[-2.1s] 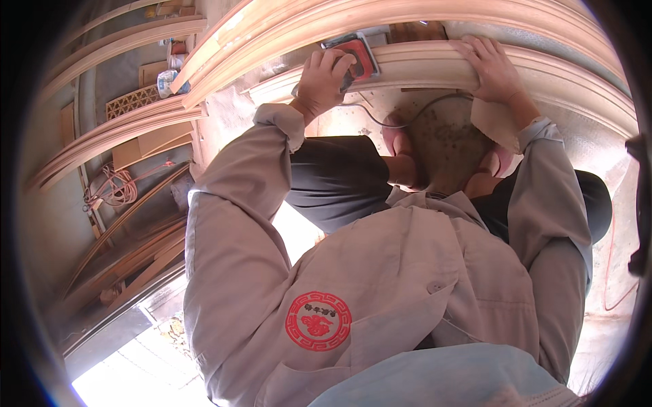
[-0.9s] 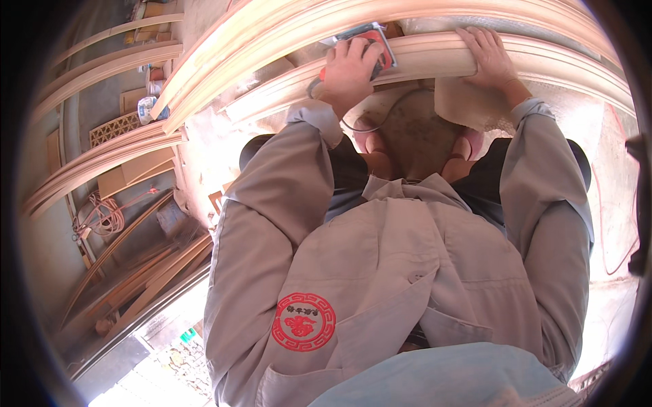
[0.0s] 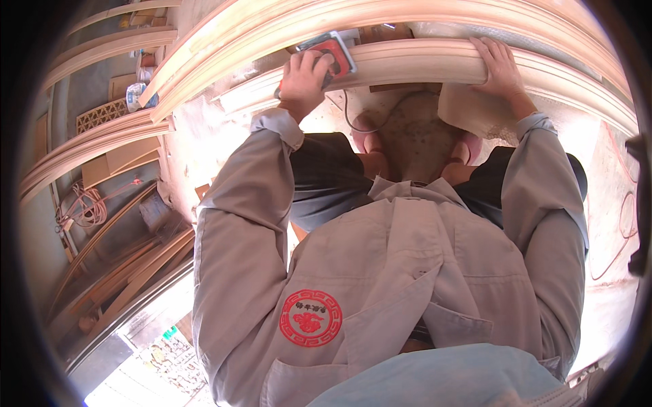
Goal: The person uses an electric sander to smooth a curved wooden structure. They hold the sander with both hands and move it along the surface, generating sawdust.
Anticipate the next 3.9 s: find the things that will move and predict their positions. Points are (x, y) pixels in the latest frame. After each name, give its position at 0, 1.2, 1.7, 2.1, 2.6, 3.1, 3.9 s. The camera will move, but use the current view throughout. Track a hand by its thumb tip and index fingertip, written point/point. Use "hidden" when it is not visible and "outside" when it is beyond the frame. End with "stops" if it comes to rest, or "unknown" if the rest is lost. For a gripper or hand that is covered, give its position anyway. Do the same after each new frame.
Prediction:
red and black electric sander: (326, 61) (404, 47) (262, 84) (280, 95) (255, 106) (227, 118) (226, 118)
left hand: (322, 81)/(332, 59) (411, 65)/(427, 45) (265, 87)/(247, 66) (278, 92)/(255, 82) (251, 102)/(231, 95) (225, 114)/(212, 105) (223, 116)/(210, 107)
right hand: (475, 81)/(473, 36) (474, 78)/(470, 35) (480, 79)/(476, 37) (482, 77)/(478, 37) (488, 77)/(486, 40) (503, 81)/(495, 44) (503, 79)/(495, 44)

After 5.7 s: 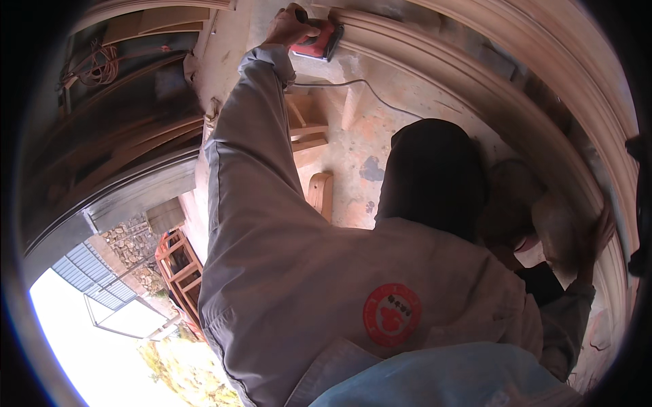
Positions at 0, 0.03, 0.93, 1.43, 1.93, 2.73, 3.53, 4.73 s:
red and black electric sander: (318, 37) (317, 36) (431, 78) (438, 89) (466, 99) (554, 190) (549, 185) (534, 166)
left hand: (316, 31)/(303, 14) (314, 31)/(301, 14) (433, 81)/(424, 36) (415, 91)/(452, 58) (443, 94)/(484, 83) (544, 183)/(573, 179) (539, 176)/(568, 178) (530, 162)/(557, 148)
right hand: (587, 218)/(608, 202) (587, 218)/(607, 202) (577, 204)/(604, 186) (575, 201)/(606, 185) (577, 207)/(606, 190) (575, 212)/(607, 189) (579, 229)/(615, 209) (592, 218)/(616, 201)

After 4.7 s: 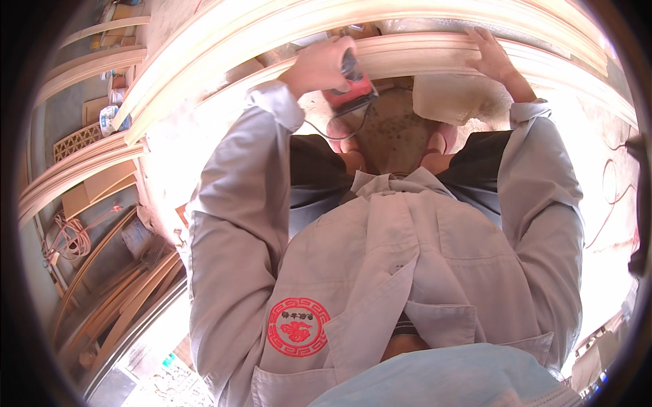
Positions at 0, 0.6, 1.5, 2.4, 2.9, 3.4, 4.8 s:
red and black electric sander: (350, 83) (443, 78) (521, 71) (491, 71) (495, 73) (428, 68) (459, 39)
left hand: (345, 85)/(350, 55) (459, 60)/(449, 35) (504, 39)/(492, 16) (303, 79)/(310, 24) (304, 76)/(311, 44) (309, 74)/(315, 41) (304, 76)/(311, 44)
right hand: (465, 59)/(465, 25) (456, 33)/(459, 42) (485, 33)/(503, 31) (501, 77)/(492, 33) (516, 81)/(488, 52) (447, 67)/(414, 49) (476, 58)/(451, 42)

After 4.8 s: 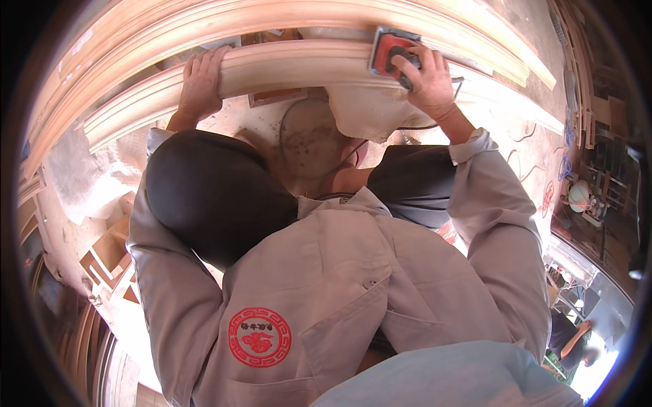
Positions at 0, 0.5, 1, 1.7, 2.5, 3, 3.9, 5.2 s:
red and black electric sander: (397, 56) (369, 49) (456, 69) (388, 52) (268, 49) (395, 54) (318, 50) (329, 21)
curved wooden molding: (326, 63) (326, 63) (326, 63) (326, 63) (326, 63) (326, 63) (290, 50) (315, 41)
left hand: (212, 85)/(228, 46) (208, 87)/(224, 45) (208, 87)/(222, 46) (217, 83)/(229, 45) (216, 81)/(220, 43) (222, 68)/(221, 44) (188, 81)/(204, 58) (194, 66)/(198, 50)
right hand: (409, 75)/(391, 58) (380, 68)/(358, 53) (468, 84)/(458, 65) (401, 72)/(384, 54) (270, 65)/(248, 57) (416, 67)/(401, 41) (330, 63)/(319, 14) (332, 12)/outside

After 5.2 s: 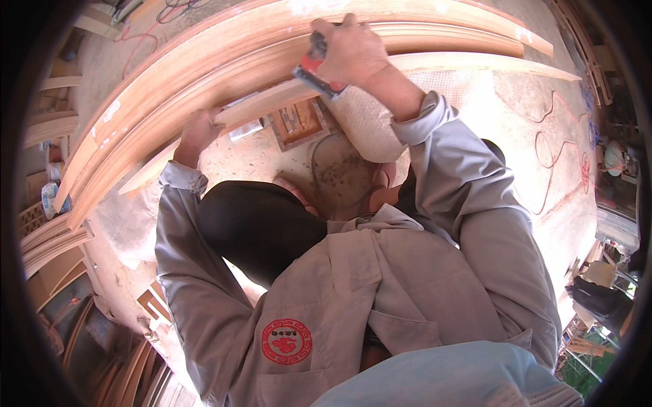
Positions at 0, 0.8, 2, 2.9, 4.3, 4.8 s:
red and black electric sander: (322, 67) (339, 59) (308, 78) (301, 79) (374, 58) (431, 51)
curved wooden molding: (321, 83) (287, 92) (240, 135) (258, 124) (304, 101) (357, 84)
left hand: (223, 125)/(222, 111) (229, 121)/(225, 104) (215, 148)/(207, 136) (181, 169)/(170, 159) (203, 156)/(192, 140) (245, 127)/(233, 118)
right hand: (321, 59)/(317, 30) (339, 49)/(332, 21) (320, 76)/(284, 53) (306, 77)/(282, 48) (372, 45)/(374, 22) (433, 43)/(437, 18)

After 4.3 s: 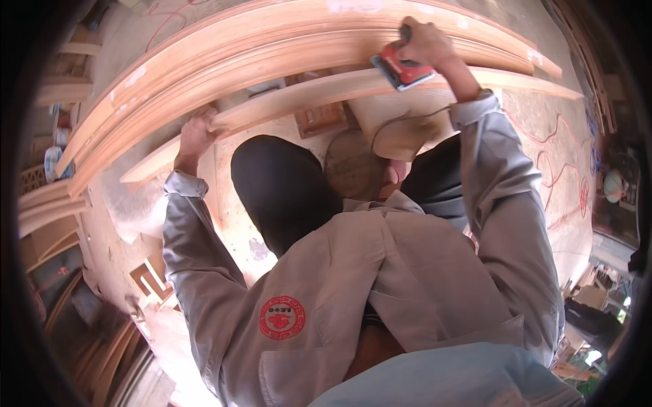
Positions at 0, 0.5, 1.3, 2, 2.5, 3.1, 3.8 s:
red and black electric sander: (403, 61) (453, 62) (403, 60) (477, 59) (470, 60) (485, 62) (462, 63)
curved wooden molding: (341, 85) (366, 83) (364, 87) (370, 84) (359, 84) (365, 84) (353, 88)
left hand: (226, 130)/(218, 113) (272, 108)/(262, 97) (288, 103)/(276, 94) (271, 111)/(257, 99) (269, 111)/(255, 100) (273, 111)/(260, 98) (278, 110)/(267, 96)
right hand: (404, 49)/(407, 30) (455, 55)/(461, 34) (388, 43)/(380, 37) (481, 50)/(491, 43) (474, 51)/(481, 44) (488, 54)/(495, 49) (469, 61)/(465, 36)

